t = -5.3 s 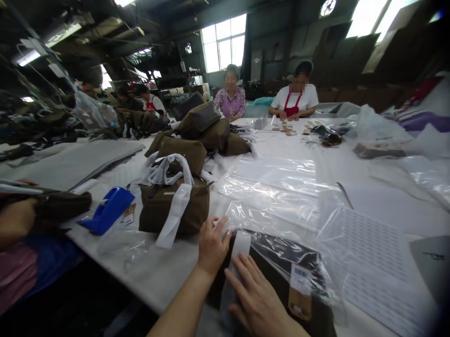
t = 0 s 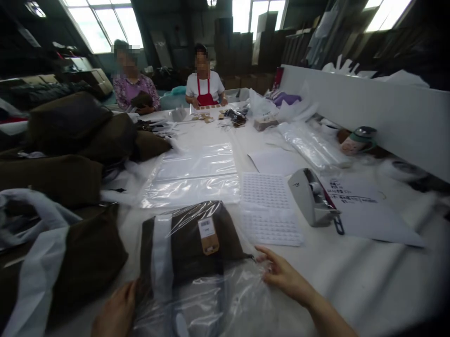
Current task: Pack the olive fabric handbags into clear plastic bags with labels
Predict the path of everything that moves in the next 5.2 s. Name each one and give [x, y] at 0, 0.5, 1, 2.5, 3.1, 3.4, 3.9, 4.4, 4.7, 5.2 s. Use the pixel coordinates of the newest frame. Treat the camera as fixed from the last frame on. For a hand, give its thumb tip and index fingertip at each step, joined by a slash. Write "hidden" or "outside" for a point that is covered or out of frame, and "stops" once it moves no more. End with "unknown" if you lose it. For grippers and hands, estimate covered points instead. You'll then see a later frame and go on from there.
olive fabric handbag: [188, 251] [209, 248] stops
clear plastic bag: [197, 276] [211, 263] stops
white sheet of labels: [269, 209] [271, 209] hidden [274, 208] [274, 207] [276, 207] [275, 208] [274, 208] [274, 209] [261, 201]
right hand: [266, 279]/[256, 250] [293, 250]/[292, 242] unknown

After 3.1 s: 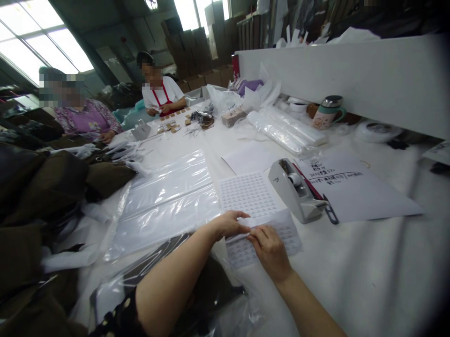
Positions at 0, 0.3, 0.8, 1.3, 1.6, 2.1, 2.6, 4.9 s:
white sheet of labels: [255, 217] [256, 217] [256, 218] [254, 218] [254, 220] [252, 233] stops
small white sticker label: hidden hidden hidden hidden hidden [242, 230] outside hidden
left hand: [252, 231]/[250, 219] [251, 230]/[250, 220] [250, 235]/[252, 218] [252, 236]/[252, 217] [247, 231]/[251, 217] [215, 228]/[220, 208] outside unknown
right hand: [251, 235]/[252, 240] [251, 236]/[250, 229] [250, 234]/[254, 240] [250, 234]/[253, 239] [251, 235]/[250, 230] [247, 234]/[250, 238] outside unknown

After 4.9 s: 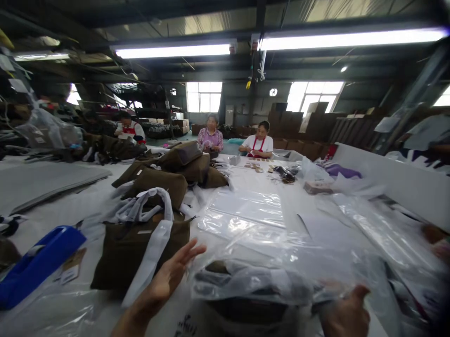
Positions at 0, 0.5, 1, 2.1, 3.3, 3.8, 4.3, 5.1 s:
olive fabric handbag: hidden [261, 292] [259, 296] [251, 269] [252, 278] [252, 280] [252, 283] [254, 284]
clear plastic bag: hidden [273, 268] [269, 267] [259, 321] [253, 312] [258, 321] [263, 332] [267, 325]
left hand: [165, 271]/[197, 240] [190, 237]/[191, 228] unknown

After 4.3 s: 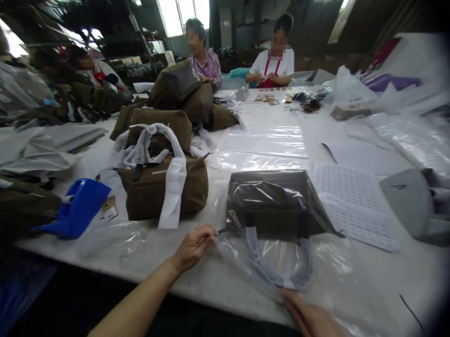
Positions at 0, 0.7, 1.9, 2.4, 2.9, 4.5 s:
olive fabric handbag: [271, 206] [275, 210] [279, 210] [280, 210] [275, 201] [281, 201]
clear plastic bag: [278, 236] [285, 240] [286, 239] [290, 241] [282, 225] [285, 228]
left hand: [212, 238]/[214, 244] [243, 216]/[248, 221] [271, 209]/[269, 211] [270, 242]/[268, 223] [276, 233]/[273, 214] [276, 238]/[273, 219]
right hand: [286, 306]/[275, 295] [269, 294]/[266, 300] [267, 294]/[259, 293] [266, 293]/[256, 292] outside [259, 213]/[262, 213]

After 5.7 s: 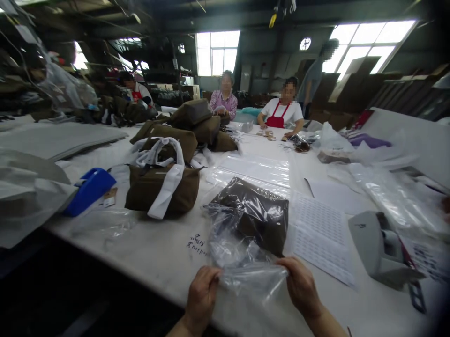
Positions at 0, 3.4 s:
olive fabric handbag: [252, 217] [249, 244]
clear plastic bag: [250, 242] [244, 254]
left hand: [218, 280]/[224, 278] [235, 276]/[245, 260]
right hand: [288, 271]/[278, 269] [253, 249]/[260, 253]

